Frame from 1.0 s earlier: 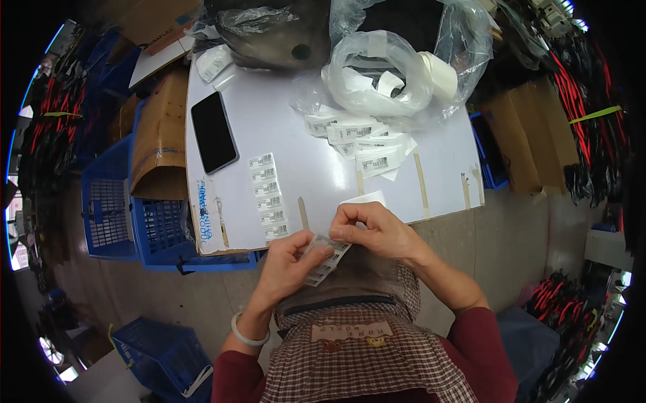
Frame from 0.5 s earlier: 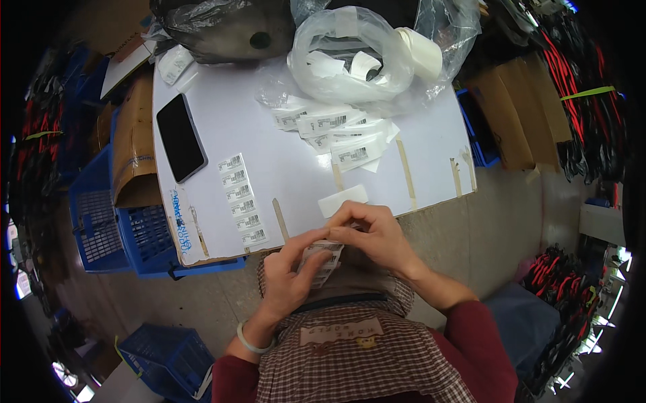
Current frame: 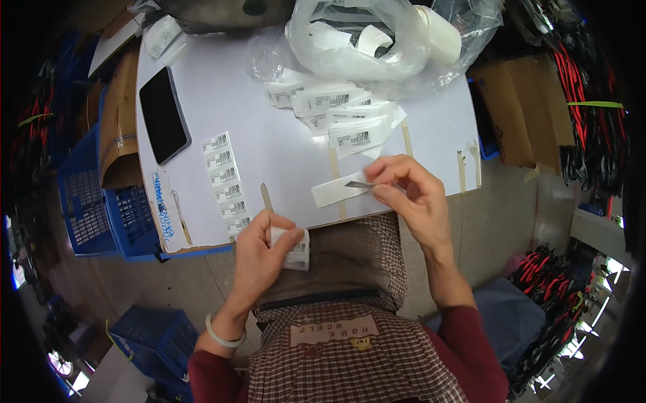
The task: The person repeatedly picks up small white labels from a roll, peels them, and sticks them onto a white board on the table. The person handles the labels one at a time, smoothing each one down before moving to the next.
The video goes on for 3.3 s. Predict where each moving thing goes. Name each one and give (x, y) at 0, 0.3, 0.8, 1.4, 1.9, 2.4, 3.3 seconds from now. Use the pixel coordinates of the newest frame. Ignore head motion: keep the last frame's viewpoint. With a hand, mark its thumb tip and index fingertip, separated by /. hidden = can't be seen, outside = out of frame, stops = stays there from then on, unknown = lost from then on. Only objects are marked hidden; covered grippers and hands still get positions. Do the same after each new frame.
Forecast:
strip of barcode labels: (294, 249) (299, 238) hidden hidden (303, 237) (283, 248) hidden
small barcode sticker: (359, 185) (334, 196) (332, 196) (350, 135) (357, 138) (357, 138) hidden
white rectangular card: (338, 189) (333, 190) (333, 192) (350, 134) (359, 138) (359, 138) hidden
small barcode sticker: hidden hidden hidden hidden (313, 197) (337, 197) (356, 144)
white rectangular card: hidden hidden hidden (337, 190) (337, 190) (337, 190) (358, 143)
left hand: (300, 231)/(297, 224) (316, 198)/(301, 211) (319, 195)/(301, 211) (333, 144)/(312, 156) (311, 203)/(313, 190) (297, 211)/(295, 213) (332, 166)/(308, 182)
right hand: (367, 197)/(373, 190) (346, 190)/(353, 191) (343, 189)/(350, 189) (358, 134)/(382, 128) (328, 206)/(332, 189) (349, 191)/(355, 191) (364, 146)/(374, 144)

